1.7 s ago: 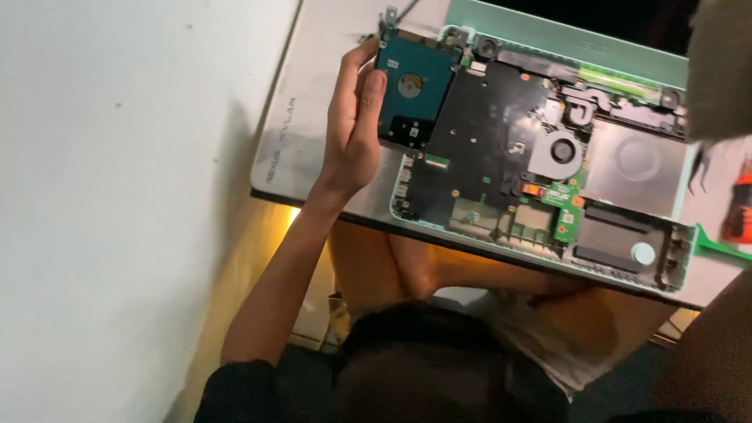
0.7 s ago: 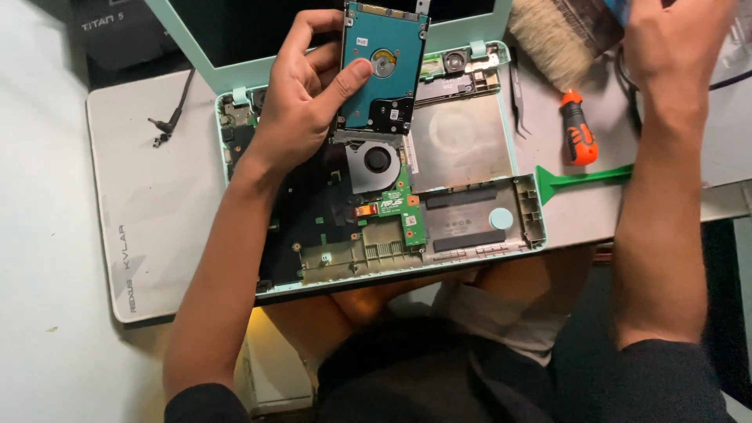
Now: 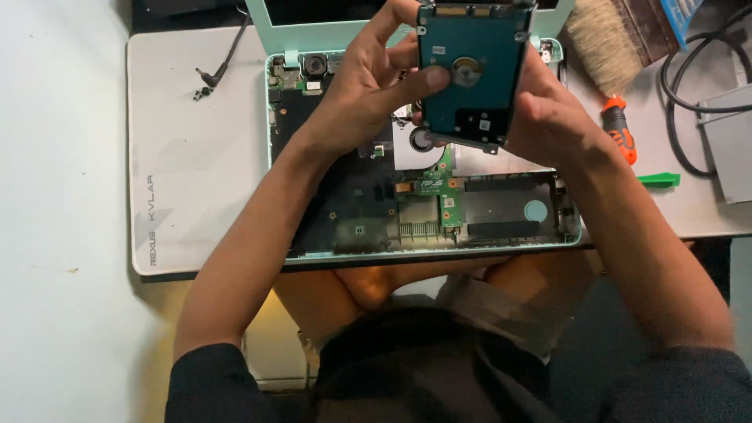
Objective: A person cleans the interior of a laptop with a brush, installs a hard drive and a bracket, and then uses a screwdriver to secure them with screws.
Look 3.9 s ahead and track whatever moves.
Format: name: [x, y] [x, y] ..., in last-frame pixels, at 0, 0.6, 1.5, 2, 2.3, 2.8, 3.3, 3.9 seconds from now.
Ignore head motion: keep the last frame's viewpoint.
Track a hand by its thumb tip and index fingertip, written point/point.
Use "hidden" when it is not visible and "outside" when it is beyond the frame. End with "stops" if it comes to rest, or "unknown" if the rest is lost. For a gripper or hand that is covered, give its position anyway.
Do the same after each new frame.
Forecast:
2.5-inch hard drive in metal caddy: [470, 73] [535, 193] [515, 205] [513, 214] [512, 212] stops
left hand: [441, 85]/[433, 35] [433, 96]/[436, 89] [451, 144]/[451, 126] [459, 240]/[461, 181] [456, 236]/[459, 178] [456, 224]/[458, 176] stops
right hand: [523, 102]/[470, 28] [555, 235]/[552, 176] [532, 237]/[522, 191] [528, 242]/[520, 208] [534, 243]/[525, 207] [541, 234]/[523, 211] [545, 232]/[526, 208] [524, 238]/[507, 213]

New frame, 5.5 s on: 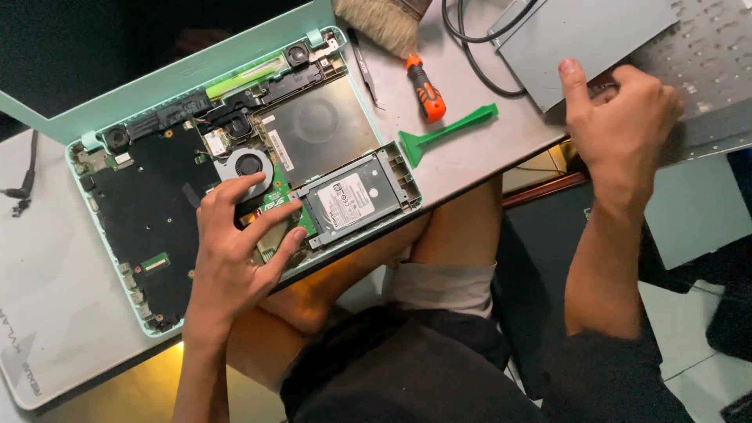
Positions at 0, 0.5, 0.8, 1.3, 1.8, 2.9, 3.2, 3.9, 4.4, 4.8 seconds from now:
flat gray drive bay bracket: [582, 38] [598, 80] [507, 101] [302, 147] [323, 186] [320, 88] [325, 93] [319, 100] [303, 94] [303, 88]
left hand: [300, 232]/[297, 205] [259, 216]/[264, 187] [248, 207]/[251, 189] [242, 206]/[236, 201] [251, 212]/[237, 195] [246, 204]/[244, 201] [249, 205]/[248, 203] [246, 185]/[240, 177] [268, 123]/[257, 103] [283, 125]/[251, 77]
right hand: [571, 61]/[595, 103] [640, 112]/[619, 129] unknown

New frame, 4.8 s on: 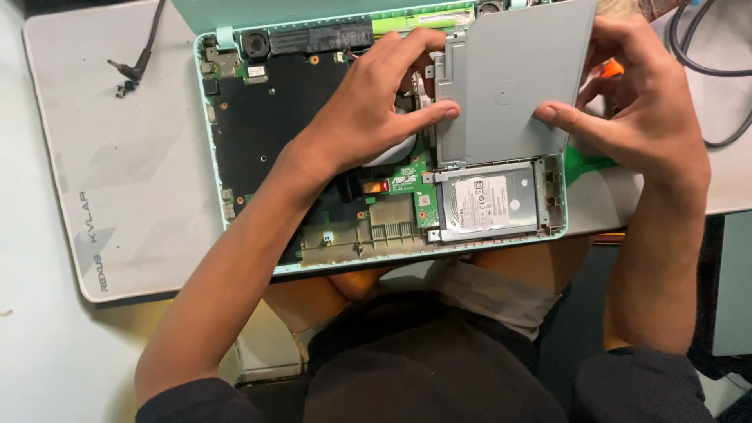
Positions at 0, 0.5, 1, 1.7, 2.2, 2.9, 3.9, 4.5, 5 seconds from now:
flat gray drive bay bracket: [509, 88] [501, 95] [492, 99] [493, 99] [497, 102] [494, 102] [490, 106] [488, 109] [489, 103]
left hand: [451, 113]/[448, 47] [451, 111]/[438, 62] [447, 109]/[422, 68] [445, 128]/[426, 73] [449, 130]/[429, 74] [443, 136]/[426, 74] [430, 131]/[424, 66] [402, 98]/[419, 83] [393, 132]/[391, 51]
right hand: [543, 121]/[573, 34] [533, 127]/[568, 50] [528, 121]/[557, 53] [511, 120]/[560, 58] [514, 107]/[552, 31] [508, 125]/[534, 51] [488, 137]/[525, 56] [477, 146]/[522, 60] [478, 147]/[526, 57]

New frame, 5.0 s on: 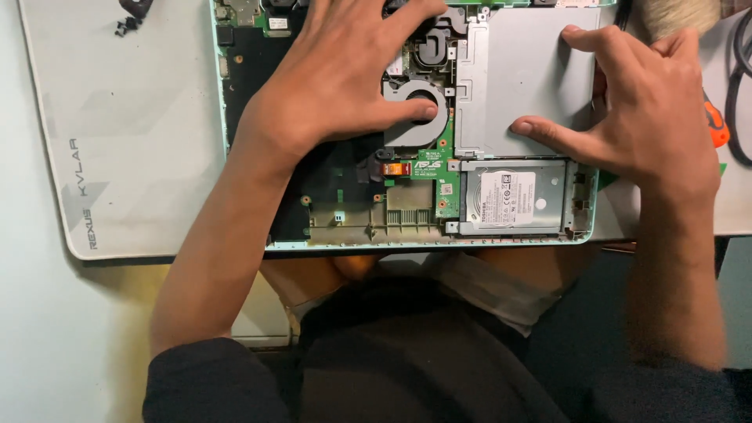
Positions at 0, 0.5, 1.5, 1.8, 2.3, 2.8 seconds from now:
orange and black screwdriver: [714, 122] [714, 122] [692, 102] [698, 101] [535, 73] hidden
left hand: [423, 105]/[437, 11] [421, 83]/[430, 33] [408, 98]/[436, 40] [419, 107]/[436, 29] outside [122, 43]/[100, 18]
right hand: [508, 132]/[575, 38] [505, 135]/[573, 40] [658, 96]/[677, 68] [681, 102]/[699, 66] [540, 91]/[530, 10] unknown

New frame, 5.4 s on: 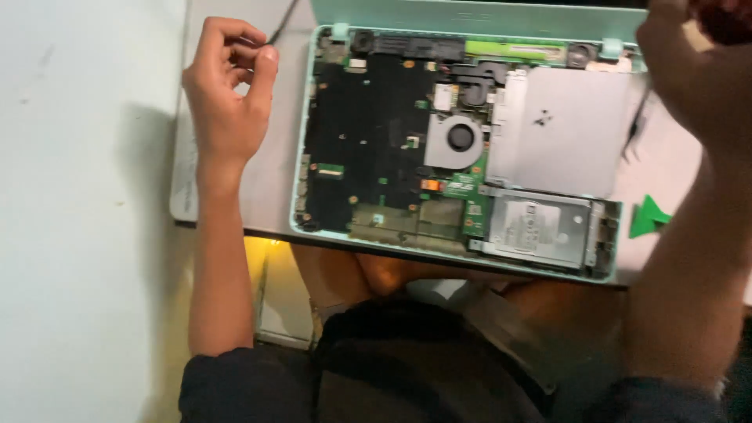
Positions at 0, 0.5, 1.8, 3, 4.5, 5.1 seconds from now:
orange and black screwdriver: hidden [519, 59] [565, 26] [551, 41] hidden [554, 54]
left hand: [276, 59]/[267, 51] [249, 77]/[247, 75] [225, 60]/[221, 40] [240, 91]/[250, 87] [460, 92]/[487, 76] [239, 102]/[233, 86]
right hand: [692, 14]/[687, 60] [507, 72]/[496, 33] [555, 32]/outside [544, 36]/[526, 9] unknown

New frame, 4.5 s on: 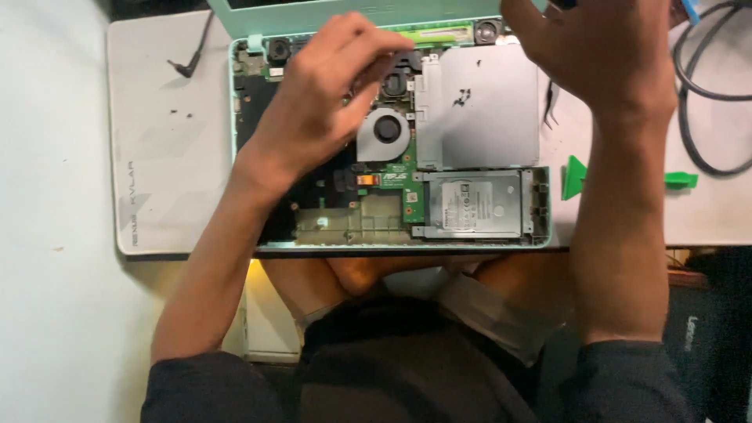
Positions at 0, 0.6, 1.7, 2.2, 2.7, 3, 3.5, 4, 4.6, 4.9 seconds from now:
orange and black screwdriver: hidden [482, 13] hidden hidden [574, 42] [573, 51] [492, 57] [486, 65] [469, 75] [466, 74]
single small black screw: [478, 62] [478, 62] [478, 62] [478, 62] [478, 62] [445, 78] [330, 67] [312, 67] stops
left hand: [382, 69]/[400, 48] [183, 114]/[172, 99] [422, 131]/[449, 115] [473, 113]/[510, 93] [356, 24]/[350, 24] [325, 41]/[328, 40] [379, 99]/[376, 64] [373, 86]/[373, 81] stops

